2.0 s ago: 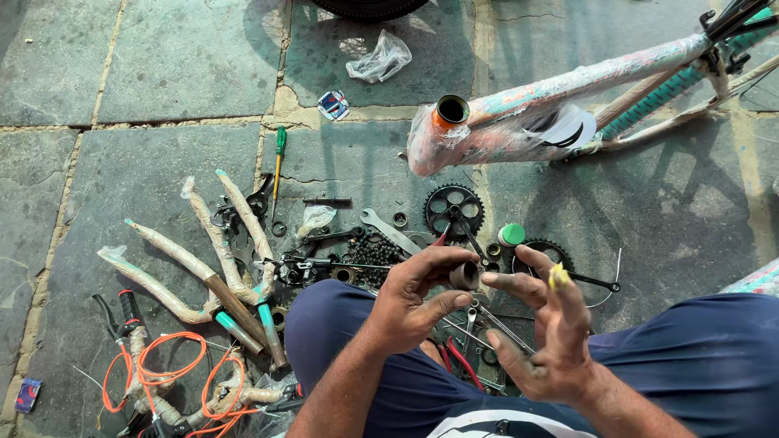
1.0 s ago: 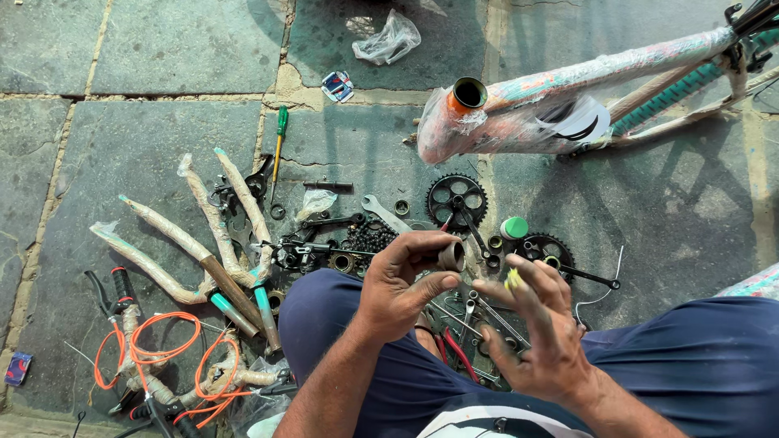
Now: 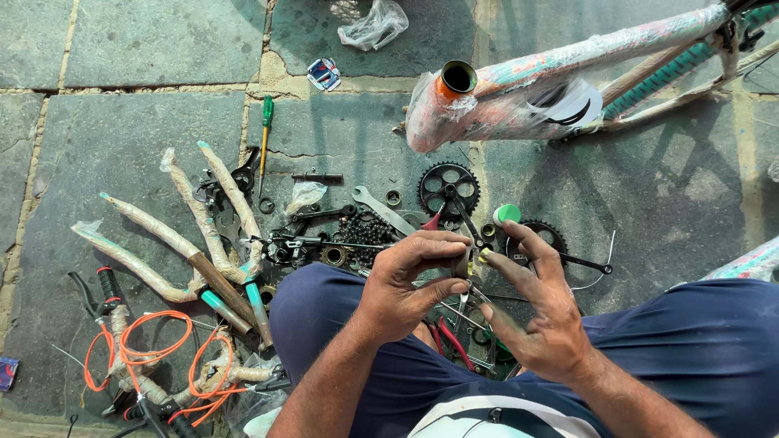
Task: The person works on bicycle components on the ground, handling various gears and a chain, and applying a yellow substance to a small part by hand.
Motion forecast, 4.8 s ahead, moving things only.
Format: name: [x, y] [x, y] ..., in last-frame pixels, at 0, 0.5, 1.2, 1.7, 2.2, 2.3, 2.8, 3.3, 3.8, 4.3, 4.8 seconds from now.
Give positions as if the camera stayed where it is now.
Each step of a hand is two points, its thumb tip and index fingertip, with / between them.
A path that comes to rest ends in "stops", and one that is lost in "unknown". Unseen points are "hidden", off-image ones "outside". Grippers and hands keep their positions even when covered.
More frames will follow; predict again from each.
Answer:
steel bearing cup: [464, 263] [460, 260] [457, 260] [461, 256] [463, 252] [466, 254] [448, 235] [449, 227] [451, 206] [408, 195] [420, 204]
small white grease jar: [502, 218] [502, 218] [502, 218] [502, 218] [502, 218] [502, 218] [502, 218] [505, 229] [457, 235] [440, 243] [437, 253]
green jar lid: [509, 214] [509, 214] [509, 214] [509, 214] [509, 214] [509, 214] [509, 214] [509, 225] [469, 235] [502, 243] [485, 247]
left hand: [465, 288]/[465, 251] [459, 286]/[458, 245] [455, 285]/[459, 242] [457, 282]/[461, 245] [460, 278]/[461, 243] [461, 279]/[461, 245] [451, 257]/[446, 215] [453, 244]/[450, 214] [453, 222]/[435, 190] [402, 202]/[417, 187] [409, 204]/[428, 197]
right hand: [481, 314]/[485, 258] [482, 306]/[474, 274] [486, 308]/[487, 275] [486, 334]/[520, 255] [481, 342]/[479, 255] [486, 340]/[476, 258] [497, 214]/[517, 175] [500, 236]/[516, 203] [472, 250]/[484, 208] [481, 271]/[508, 208] [483, 255]/[443, 247]

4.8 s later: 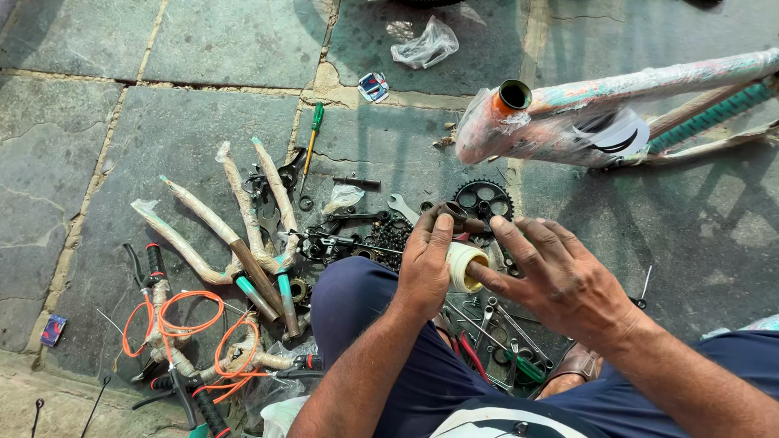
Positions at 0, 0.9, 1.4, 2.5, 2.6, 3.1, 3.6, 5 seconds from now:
steel bearing cup: [452, 217] [460, 216] [462, 216] [494, 225] [499, 232] [492, 247] [489, 263] [491, 256]
small white grease jar: [466, 266] [474, 266] [486, 264] [536, 218] [538, 228] stops
green jar lid: [522, 265] [491, 269] [505, 270] [543, 214] [545, 224] stops
left hand: [441, 215]/[460, 210] [460, 223]/[460, 201] [470, 228]/[464, 204] [491, 242]/[497, 212] [493, 248]/[500, 218] [484, 263]/[494, 230] [482, 274]/[496, 246] [488, 281]/[488, 242]
right hand: [511, 273]/[472, 261] [477, 303]/[540, 238] [490, 290]/[569, 231] [525, 249]/[525, 223] [531, 253]/[529, 230] [519, 287]/[517, 264] [500, 308]/[525, 257] [509, 320]/[562, 251]

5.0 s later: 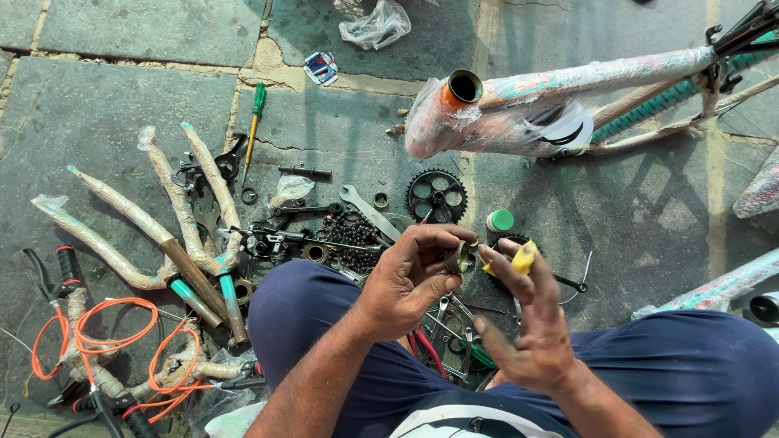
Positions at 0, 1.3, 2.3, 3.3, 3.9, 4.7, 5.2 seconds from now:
left hand: [459, 281]/[459, 243] [459, 286]/[456, 252] [461, 287]/[463, 251] [452, 283]/[453, 245] [454, 288]/[457, 263] [462, 285]/[460, 258] [461, 285]/[462, 266]
right hand: [479, 319]/[529, 250] [449, 335]/[508, 271] [478, 332]/[539, 263] [460, 316]/[490, 270] [464, 333]/[509, 258] [462, 310]/[488, 277] [489, 341]/[510, 249]

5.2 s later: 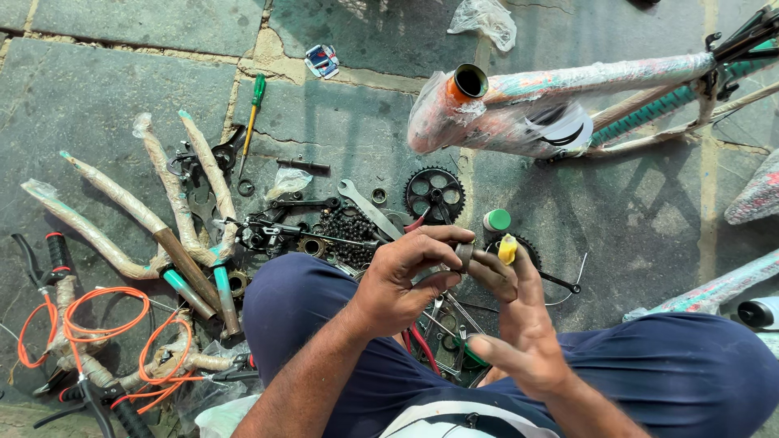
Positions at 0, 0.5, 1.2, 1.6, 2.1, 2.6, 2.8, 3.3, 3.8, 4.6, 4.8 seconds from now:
steel bearing cup: [461, 257] [450, 253] [444, 263] [450, 254] [455, 252] [458, 257] [464, 258] [431, 245] [270, 267] [319, 292] [315, 287]
left hand: [457, 278]/[458, 260] [437, 255]/[455, 230] [431, 238]/[454, 254] [446, 263]/[454, 241] [450, 276]/[448, 244] [450, 281]/[450, 251] [452, 280]/[456, 259] [432, 265]/[429, 225] [288, 272]/[262, 258] [332, 291]/[308, 285] [319, 295]/[301, 294]
right hand: [485, 335]/[508, 242] [484, 341]/[540, 244] [451, 324]/[499, 267] [456, 337]/[494, 242] [474, 346]/[529, 254] [456, 326]/[497, 262] [452, 323]/[515, 255] [593, 326]/[513, 249] [500, 318]/[528, 266] [519, 341]/[543, 284] [524, 320]/[550, 271]

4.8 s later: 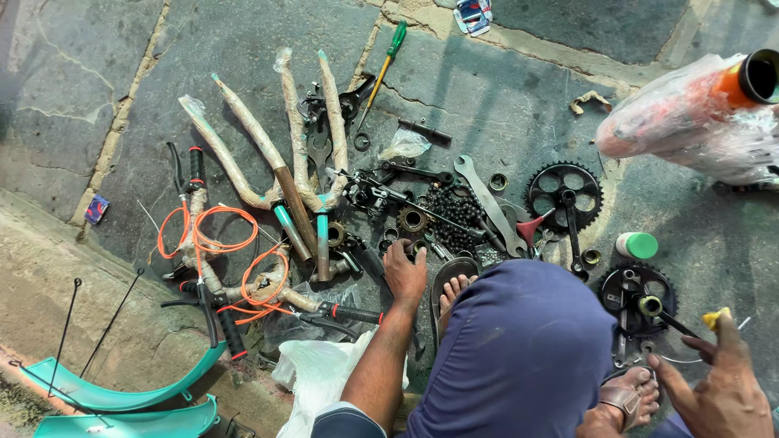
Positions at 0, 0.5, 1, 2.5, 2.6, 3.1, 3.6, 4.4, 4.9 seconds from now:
small black bearing cup: hidden [410, 254] [402, 259] [554, 281] [566, 280] [581, 294] [577, 292] [585, 311] [590, 302]
left hand: [424, 250]/[408, 243] [411, 255]/[402, 248] [397, 257]/[388, 251] [546, 293]/[560, 258] [557, 291]/[570, 256] [570, 307]/[579, 271] [562, 303]/[577, 269] [570, 327]/[596, 295] [567, 323]/[591, 284]
right hand: [652, 362]/[716, 321] [652, 319]/[753, 285] [581, 283]/[636, 241] [565, 366]/[731, 352] [565, 370]/[689, 333] [566, 348]/[615, 334] [593, 333]/[604, 302] [574, 356]/[621, 316] [581, 341]/[626, 325]

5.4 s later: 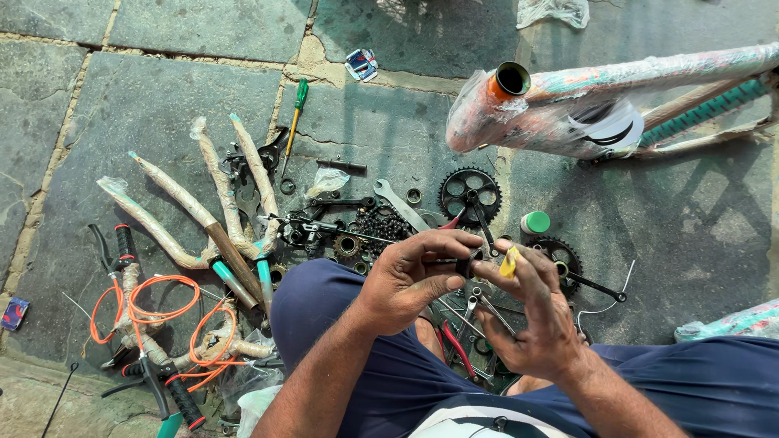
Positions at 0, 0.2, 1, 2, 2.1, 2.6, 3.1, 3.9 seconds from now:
right hand: [482, 313]/[516, 247] [493, 332]/[536, 241] [477, 310]/[522, 261] [484, 300]/[484, 267] [485, 305]/[484, 272] [487, 313]/[496, 266] [486, 305]/[501, 279] [488, 330]/[538, 259]

